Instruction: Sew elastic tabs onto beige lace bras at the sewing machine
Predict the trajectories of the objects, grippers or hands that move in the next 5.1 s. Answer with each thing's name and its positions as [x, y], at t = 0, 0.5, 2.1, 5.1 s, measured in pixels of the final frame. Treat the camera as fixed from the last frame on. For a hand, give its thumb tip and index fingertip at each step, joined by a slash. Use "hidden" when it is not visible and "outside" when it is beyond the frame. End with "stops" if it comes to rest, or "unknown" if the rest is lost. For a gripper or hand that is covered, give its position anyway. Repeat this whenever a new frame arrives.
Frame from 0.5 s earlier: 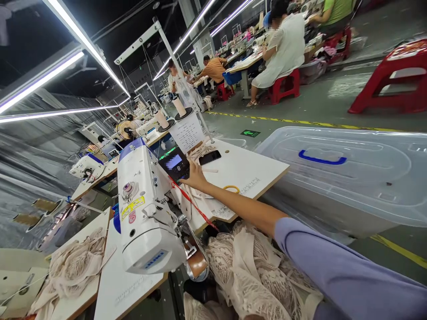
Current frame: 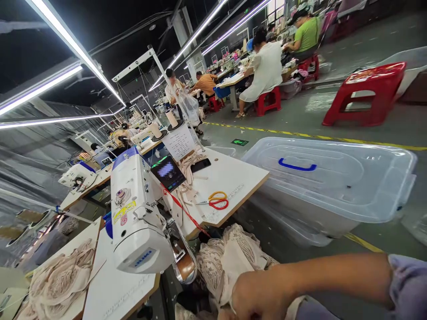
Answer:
beige lace bra: hidden [237, 300] hidden [204, 272]

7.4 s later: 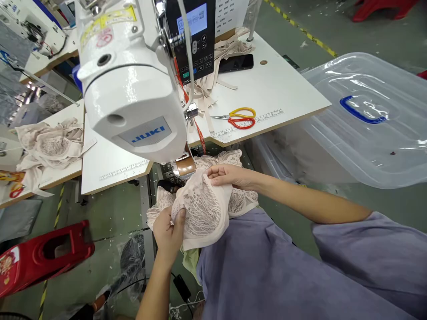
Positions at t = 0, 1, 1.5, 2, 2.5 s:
beige lace bra: [207, 204] [202, 186] [200, 182] stops
left hand: [182, 210]/[182, 211] [173, 166]/[172, 168] [169, 160]/[171, 158] [167, 166]/[164, 170] [169, 165]/[162, 176]
right hand: [209, 184]/[204, 181] [185, 167]/[204, 167] [182, 160]/[195, 162] [186, 158]/[198, 159] [191, 156]/[205, 158]

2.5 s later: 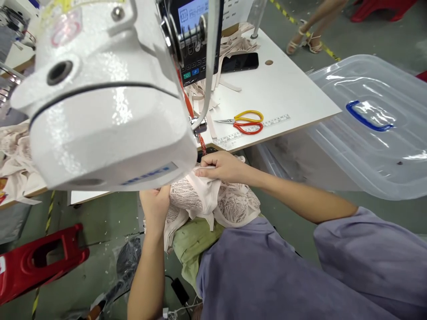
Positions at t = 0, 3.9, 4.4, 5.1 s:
beige lace bra: [207, 198] [245, 200] stops
right hand: [195, 173]/[210, 174] [185, 70]/[216, 29] [195, 33]/[206, 28] [195, 33]/[205, 31]

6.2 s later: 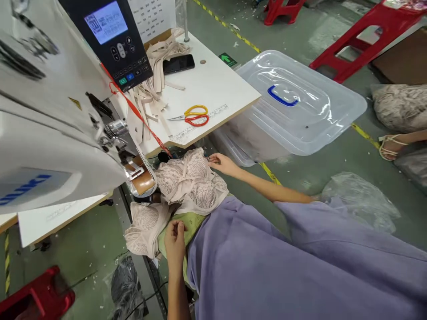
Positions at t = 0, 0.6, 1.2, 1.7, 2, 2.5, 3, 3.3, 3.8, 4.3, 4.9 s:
beige lace bra: [199, 187] [202, 192] [209, 209] [205, 205] [194, 207] [200, 196] [186, 209] [177, 217] [160, 227] [156, 213] [127, 208]
beige elastic tab: hidden hidden hidden hidden hidden hidden [150, 108] [173, 159] [168, 192] [161, 196] hidden
left hand: [181, 221]/[183, 223] [207, 191]/[204, 191] [204, 214]/[204, 209] [179, 213]/[178, 211] [164, 210]/[161, 207] [190, 195]/[190, 208] unknown
right hand: [208, 166]/[207, 162] [215, 177]/[216, 179] unknown

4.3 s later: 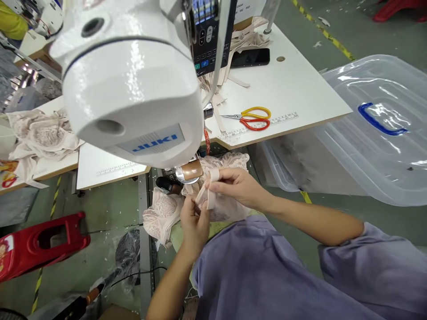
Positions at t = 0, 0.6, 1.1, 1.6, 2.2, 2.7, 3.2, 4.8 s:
beige lace bra: [223, 200] [207, 193] [207, 192] [205, 189] [207, 188] [211, 184] [210, 180] [213, 175]
left hand: [205, 200]/[205, 198] [188, 182]/[193, 171] [190, 185]/[197, 174] [187, 173]/[193, 169] [187, 173]/[193, 169] [187, 175]/[192, 167] [183, 180]/[186, 171] [203, 181]/[196, 163]
right hand: [207, 187]/[204, 190] [190, 143]/[194, 143] [188, 145]/[188, 145] [187, 146]/[185, 143] [187, 145]/[183, 143] [189, 145]/[192, 142] [188, 144]/[188, 141] unknown

